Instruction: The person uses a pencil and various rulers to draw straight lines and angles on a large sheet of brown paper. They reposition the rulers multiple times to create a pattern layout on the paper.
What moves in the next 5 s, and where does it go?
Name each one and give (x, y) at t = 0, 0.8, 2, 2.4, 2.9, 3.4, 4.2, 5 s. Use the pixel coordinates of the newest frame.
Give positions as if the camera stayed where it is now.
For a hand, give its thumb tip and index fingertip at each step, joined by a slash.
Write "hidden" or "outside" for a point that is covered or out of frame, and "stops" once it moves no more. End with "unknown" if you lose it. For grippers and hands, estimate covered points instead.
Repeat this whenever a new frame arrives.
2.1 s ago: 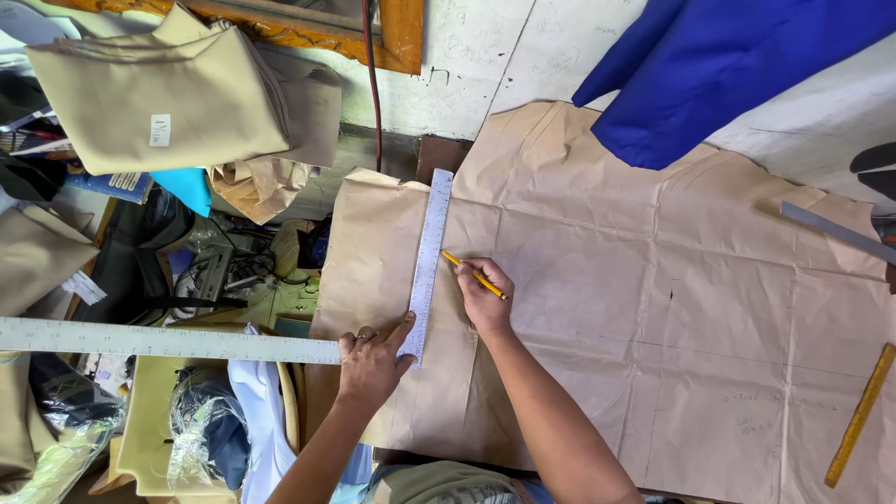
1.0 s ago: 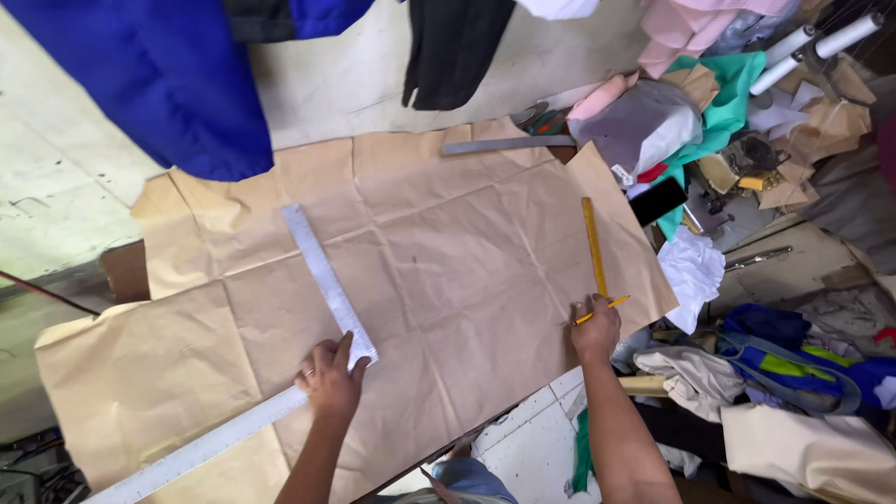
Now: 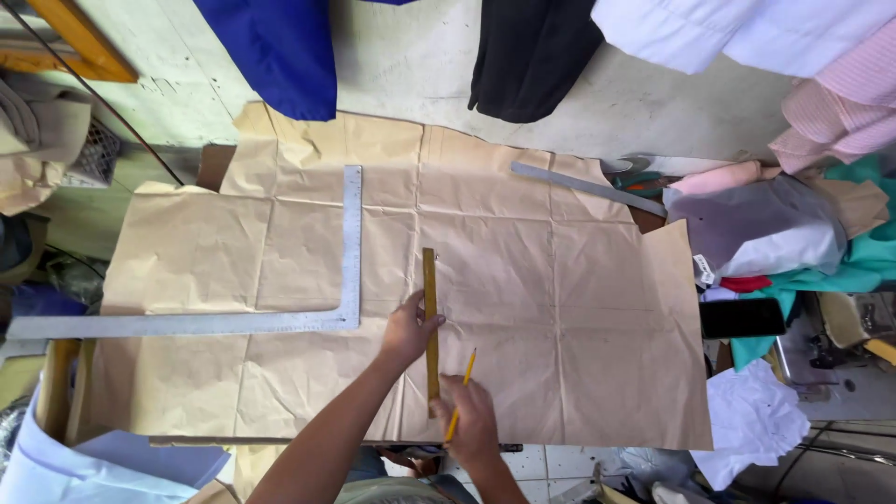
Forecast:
wooden ruler: (431, 333) (427, 299) (427, 300) (427, 302) (425, 302) (425, 369) (417, 444) (413, 447)
yellow pencil: (461, 396) (477, 256) (457, 243) (447, 252) (461, 245) (464, 429) (468, 425) (457, 402)
left hand: (441, 317)/(424, 291) (435, 288)/(426, 260) (435, 289)/(424, 260) (433, 289)/(425, 259) (434, 291)/(423, 258) (431, 367)/(419, 359) (425, 423)/(414, 417) (420, 420)/(411, 417)
right hand: (436, 402)/(441, 377) (463, 247)/(462, 239) (448, 234)/(447, 228) (438, 241)/(438, 236) (447, 233)/(445, 232) (430, 434)/(451, 404) (458, 402)/(464, 388) (436, 383)/(436, 379)

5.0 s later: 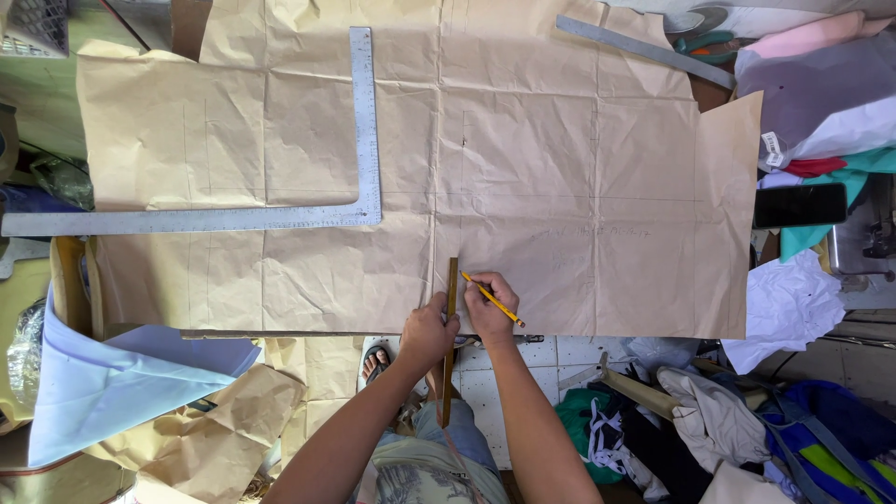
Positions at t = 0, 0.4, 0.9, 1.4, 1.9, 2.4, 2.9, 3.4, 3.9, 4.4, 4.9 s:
wooden ruler: (449, 343) (449, 344) (363, 292) (191, 358) (194, 343) (204, 344) (204, 341) (198, 343) (194, 214) (200, 205) (204, 206)
yellow pencil: (493, 300) (487, 298) (486, 340) (416, 297) (315, 293) (219, 282) (216, 280) (163, 281) (284, 191) (256, 134) (225, 113)
left hand: (454, 317)/(445, 315) (455, 319)/(445, 316) (350, 272)/(351, 273) (184, 325)/(176, 312) (192, 310)/(183, 299) (204, 313)/(192, 302) (204, 311)/(192, 300) (198, 312)/(184, 302) (179, 181)/(172, 167) (195, 171)/(192, 164) (198, 173)/(195, 166)
right hand: (470, 281)/(470, 277) (469, 282)/(469, 277) (469, 317)/(468, 306) (388, 294)/(385, 289) (300, 294)/(291, 290) (215, 291)/(203, 283) (211, 287)/(200, 282) (151, 290)/(139, 288) (276, 187)/(269, 190) (246, 135)/(239, 127) (223, 113)/(209, 106)

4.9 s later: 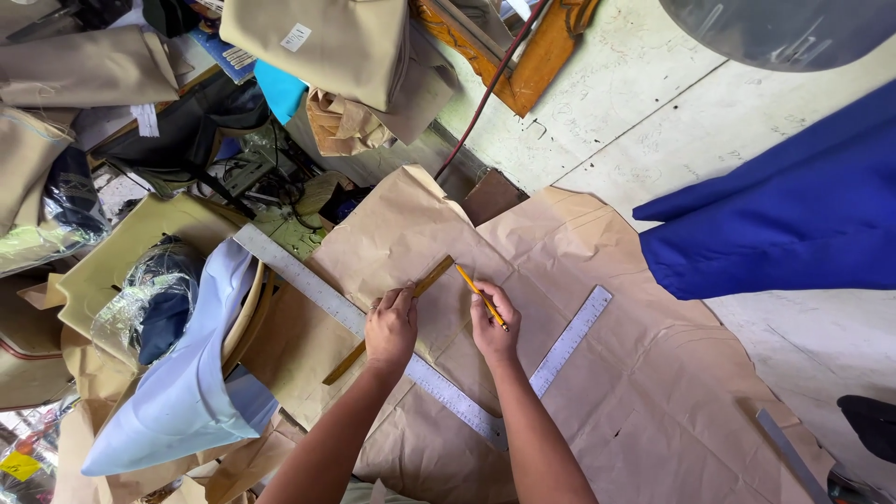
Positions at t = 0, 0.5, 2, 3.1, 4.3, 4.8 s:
metal L-shaped square ruler: (409, 364) (409, 364) outside (460, 469) stops
wooden ruler: (389, 321) (387, 320) (528, 350) stops
yellow pencil: (482, 297) (480, 319) outside outside stops
left hand: (412, 301)/(412, 292) (413, 302)/(411, 292) (404, 449)/(339, 414) (425, 434)/(362, 380) (427, 435)/(366, 379) (427, 425)/(364, 375)
right hand: (479, 295)/(475, 284) (471, 316)/(461, 299) outside outside outside outside

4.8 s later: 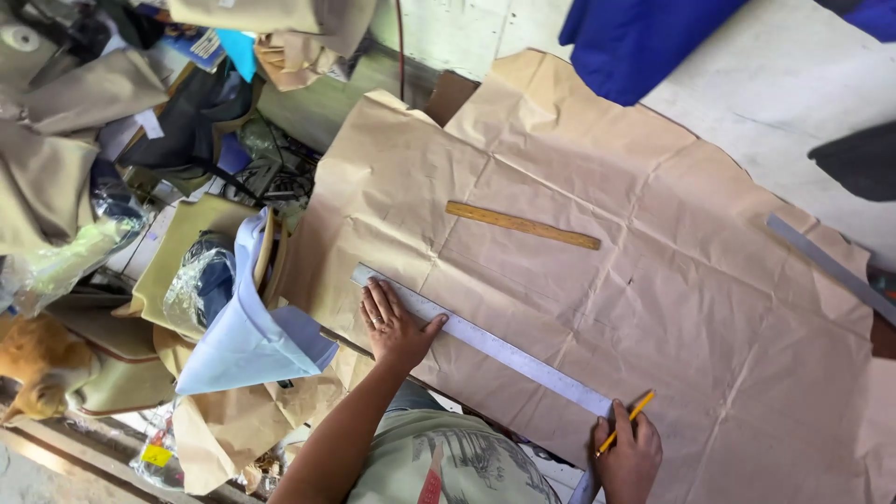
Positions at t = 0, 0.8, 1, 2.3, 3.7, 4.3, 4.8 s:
metal L-shaped square ruler: (493, 347) (505, 354) (500, 347) (484, 357) (487, 363) (479, 356) (525, 381)
yellow pencil: (626, 423) (419, 288) (401, 277) (622, 426) (627, 430) (628, 427) (427, 315)
left hand: (447, 314)/(379, 282) (442, 325)/(381, 287) stops
right hand: (604, 420)/(617, 402) (418, 287)/(413, 281) (398, 278)/(394, 274) (591, 436)/(608, 414) (593, 435)/(607, 416) (594, 433)/(608, 413) (424, 317)/(417, 307)

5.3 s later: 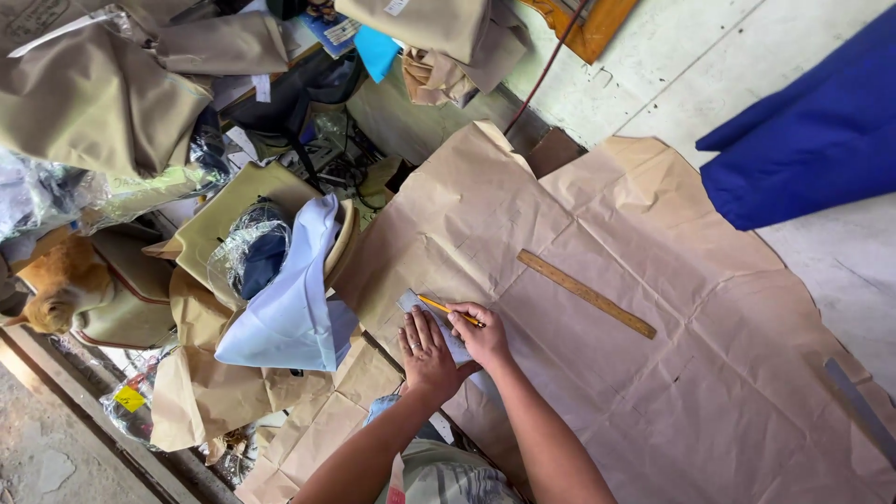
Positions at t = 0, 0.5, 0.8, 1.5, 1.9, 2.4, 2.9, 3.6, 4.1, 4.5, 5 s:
metal L-shaped square ruler: (455, 333) (511, 399) (520, 409) (565, 394) (664, 304) (619, 330) (631, 329) (629, 327) (621, 324) stops
wooden ruler: (587, 294) (587, 294) (587, 294) (587, 294) (589, 293) (557, 344) (548, 344) stops
yellow pencil: (449, 311) (619, 485) outside outside (785, 440) (753, 417) (751, 400) (748, 397) stops
left hand: (484, 369)/(428, 314) (484, 369)/(430, 311) (499, 375)/(434, 314) (515, 360)/(522, 330) (588, 323)/(592, 282) (544, 313)/(537, 285) (576, 281)/(518, 236) stops
right hand: (449, 314)/(445, 308) (618, 486)/(615, 478) outside outside/(679, 503) (751, 446)/(766, 429) (720, 423)/(736, 413) (719, 416)/(736, 399) (717, 414)/(731, 398) (711, 412)/(728, 396) stops

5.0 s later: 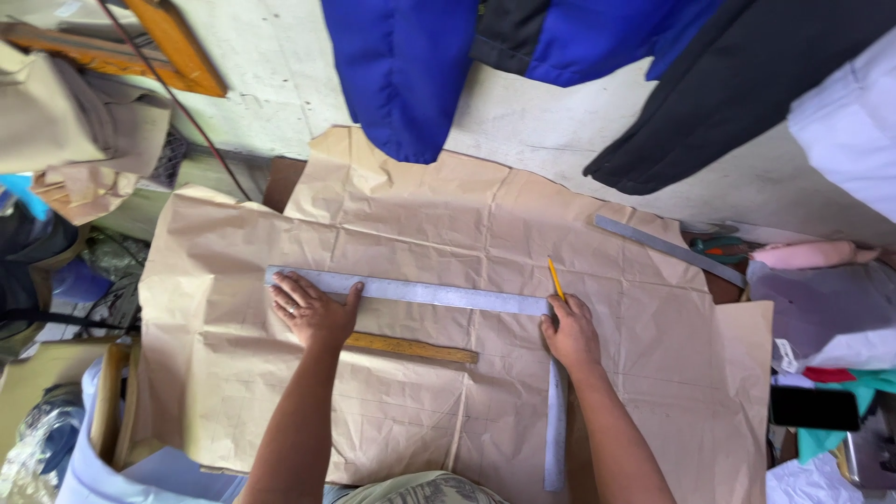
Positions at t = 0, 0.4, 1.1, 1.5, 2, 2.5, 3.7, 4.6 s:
metal L-shaped square ruler: (427, 294) (430, 293) (423, 294) (415, 291) (420, 294) (437, 281) (431, 278) (419, 275)
yellow pencil: (557, 287) (475, 295) (312, 262) (486, 279) (546, 292) (561, 285) (563, 283) (544, 274)
left hand: (361, 284)/(292, 277) (359, 285)/(292, 276) (330, 290)/(292, 277) (355, 281)/(292, 275) (358, 287)/(290, 280) (367, 273)/(292, 262) (369, 273)/(297, 261) (370, 272)/(303, 262)
right hand: (543, 320)/(549, 298) (468, 292)/(463, 290) (312, 261)/(312, 260) (488, 275)/(486, 274) (540, 293)/(531, 286) (548, 302)/(547, 283) (550, 303)/(547, 282) (529, 286)/(534, 269)

